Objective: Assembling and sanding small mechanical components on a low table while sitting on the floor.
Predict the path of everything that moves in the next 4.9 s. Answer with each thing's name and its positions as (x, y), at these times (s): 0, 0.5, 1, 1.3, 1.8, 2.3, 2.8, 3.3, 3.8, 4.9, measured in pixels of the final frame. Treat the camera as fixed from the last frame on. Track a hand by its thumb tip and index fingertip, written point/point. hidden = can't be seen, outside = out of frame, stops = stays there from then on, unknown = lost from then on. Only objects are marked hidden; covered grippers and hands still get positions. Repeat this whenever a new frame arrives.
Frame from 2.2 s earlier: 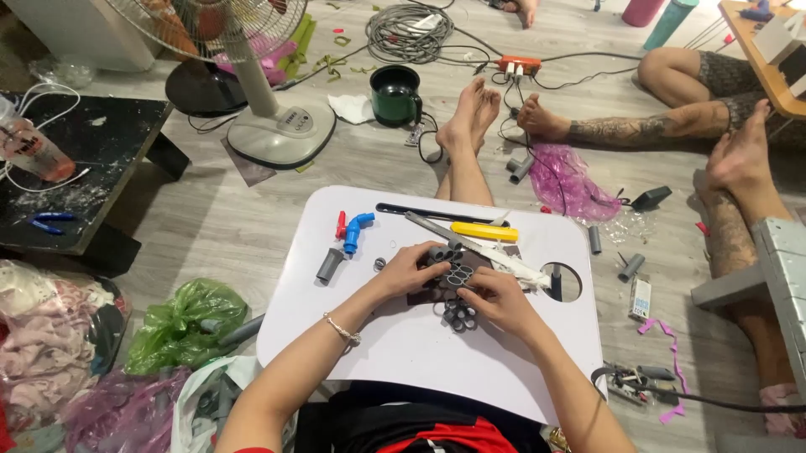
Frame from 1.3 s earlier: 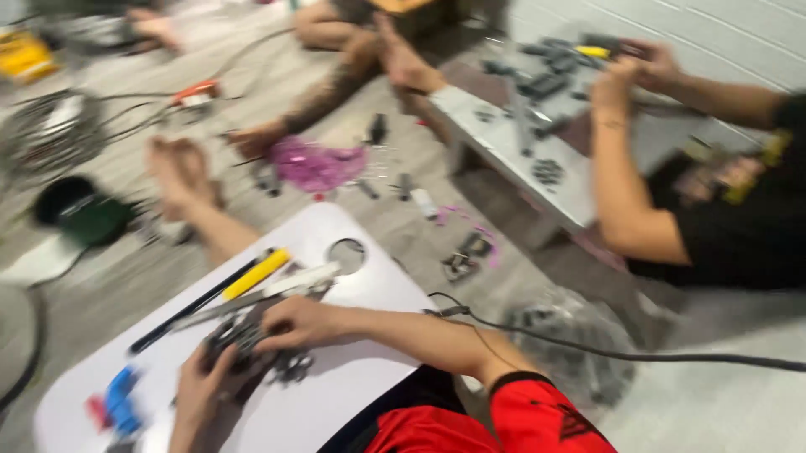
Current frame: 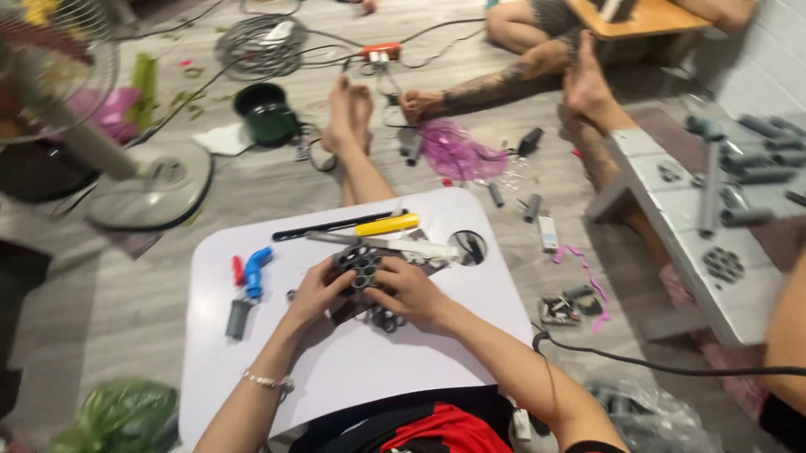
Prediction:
left hand: (358, 278)/(357, 268) (359, 279)/(357, 271) (359, 280)/(358, 266) (359, 278)/(360, 259) (357, 277)/(357, 257) (355, 265)/(357, 251) (350, 261)/(356, 261) (353, 262)/(359, 261) (349, 263)/(356, 268) (357, 272)/(352, 259)
right hand: (362, 290)/(377, 289) (364, 289)/(378, 295) (366, 294)/(378, 296) (368, 290)/(378, 294) (364, 295)/(383, 298) (362, 291)/(382, 298) (365, 295)/(380, 296) (362, 300)/(379, 302) (365, 294)/(383, 302) (368, 298)/(389, 304)

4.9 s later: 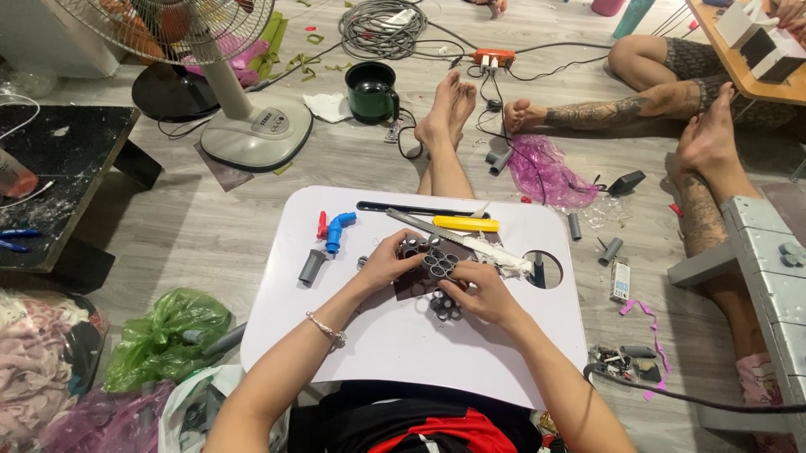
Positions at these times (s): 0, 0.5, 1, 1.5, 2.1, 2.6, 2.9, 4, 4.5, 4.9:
grey pipe ring cluster: (440, 263) (448, 256) (456, 247) (448, 254) (446, 255) (446, 251) (443, 257) (437, 247) stops
left hand: (426, 257)/(424, 244) (428, 257)/(425, 241) (429, 259)/(429, 246) (434, 264)/(431, 261) (431, 264)/(432, 260) (434, 269)/(434, 256) (436, 272)/(433, 259) (430, 268)/(434, 251) (430, 265)/(433, 257) (430, 265)/(431, 259)
right hand: (437, 282)/(454, 294) (454, 268)/(459, 281) (481, 243)/(467, 263) (460, 257)/(451, 276) (444, 266)/(444, 280) (446, 271)/(453, 263) (439, 278)/(442, 258) (444, 267)/(444, 243) (443, 268)/(445, 243) (444, 265)/(455, 232)

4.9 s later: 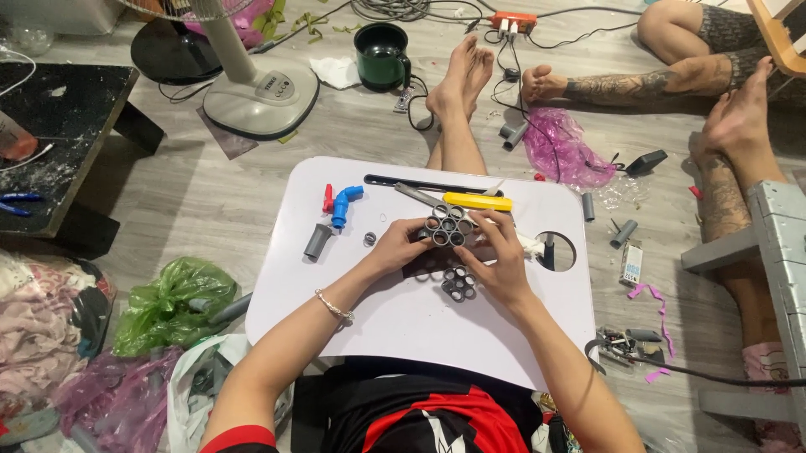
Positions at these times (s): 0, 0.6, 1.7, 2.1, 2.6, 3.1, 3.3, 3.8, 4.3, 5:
right hand: (455, 245)/(468, 211) (458, 243)/(469, 212) (454, 246)/(457, 227) (448, 260)/(452, 241) (469, 238)/(470, 224) (467, 236)/(467, 213) (469, 237)/(469, 209) (465, 242)/(469, 206) stops

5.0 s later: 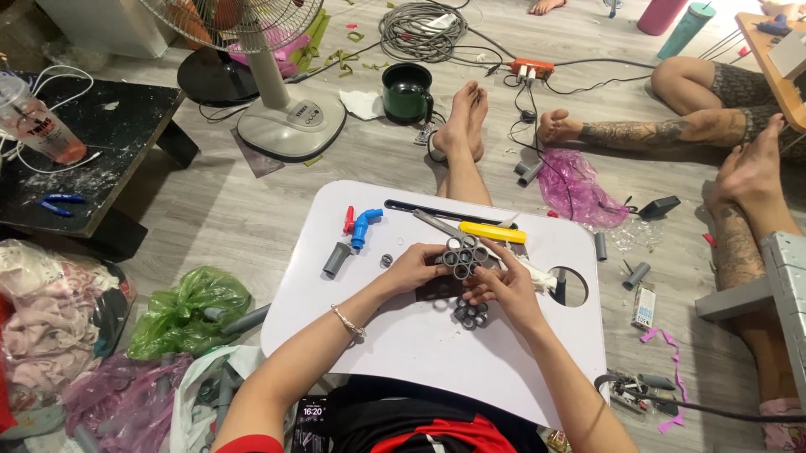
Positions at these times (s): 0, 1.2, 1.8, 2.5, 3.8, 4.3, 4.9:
left hand: (456, 275)/(459, 262) (456, 272)/(455, 266) (455, 271)/(457, 264) (455, 271)/(459, 262) (455, 269)/(458, 261) (453, 262)/(458, 255) (450, 255)/(459, 251)
right hand: (478, 271)/(482, 237) (481, 268)/(482, 238) (482, 266)/(483, 241) (480, 268)/(482, 241) (485, 266)/(484, 243) (476, 272)/(482, 248) (486, 263)/(482, 254)

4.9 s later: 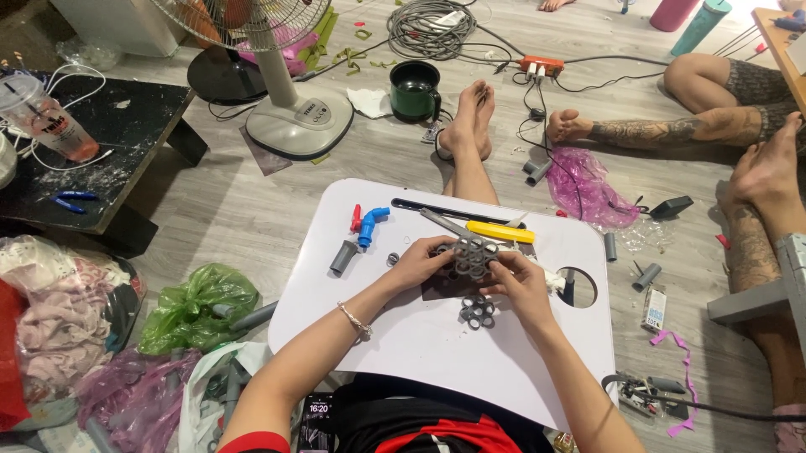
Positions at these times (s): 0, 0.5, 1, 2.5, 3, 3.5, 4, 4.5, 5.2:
grey pipe ring cluster: (475, 258) (489, 255) (476, 258) (440, 243) (446, 249) (452, 248) (443, 250) (447, 249) (450, 254)
grey pipe ring cluster: (452, 253) (437, 236) (439, 244) hidden hidden hidden hidden hidden hidden
left hand: (456, 255)/(465, 250) (449, 249)/(443, 220) (453, 250)/(449, 231) (453, 251)/(443, 205) (453, 259)/(452, 214) stops
right hand: (492, 263)/(488, 253) (505, 256)/(509, 238) (502, 260)/(507, 237) (489, 273)/(496, 293) (475, 276)/(503, 231) (480, 276)/(504, 233) (477, 277)/(503, 233) (484, 275)/(506, 233) (480, 270)/(491, 295)

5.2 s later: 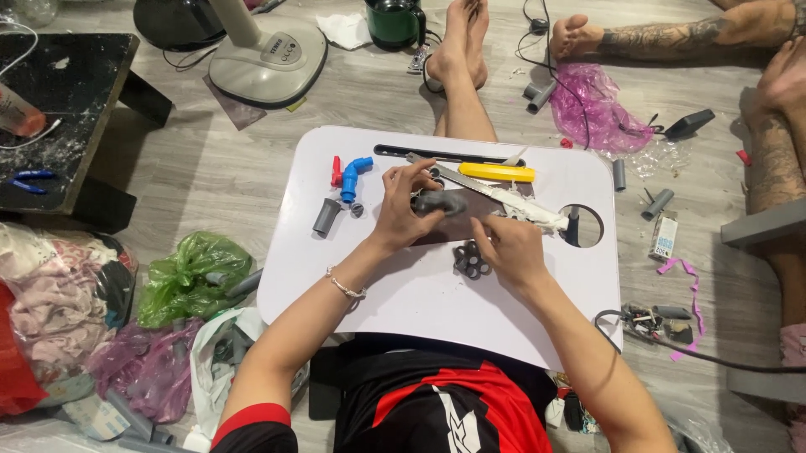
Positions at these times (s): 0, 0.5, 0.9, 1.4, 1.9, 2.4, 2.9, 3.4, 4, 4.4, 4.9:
grey pipe ring cluster: (438, 203) (445, 204) (448, 214) (447, 212) (446, 213) (453, 217) (458, 216) (454, 212) (456, 213) (458, 219) (450, 211)
grey pipe ring cluster: (471, 259) (471, 259) (471, 256) (475, 245) (474, 214) (481, 213) (472, 217) (466, 221) (462, 218) (462, 215) (454, 205)
left hand: (444, 209)/(436, 159) (443, 211)/(452, 179) (444, 216)/(453, 194) (444, 216)/(453, 193) (448, 211)/(456, 187) (469, 234)/(464, 209) (442, 203)/(456, 193) (400, 186)/(399, 188) (438, 202)/(433, 192) (448, 216)/(449, 196) (455, 223)/(452, 197)
right hand: (471, 218)/(484, 244) (478, 219)/(479, 216) (472, 270)/(475, 233) (484, 258)/(485, 231) (488, 230)/(493, 200) (478, 228)/(489, 204) (481, 222)/(489, 200) (488, 216)/(482, 198) (482, 217)/(478, 194) (472, 222)/(472, 198) (465, 221)/(470, 202)

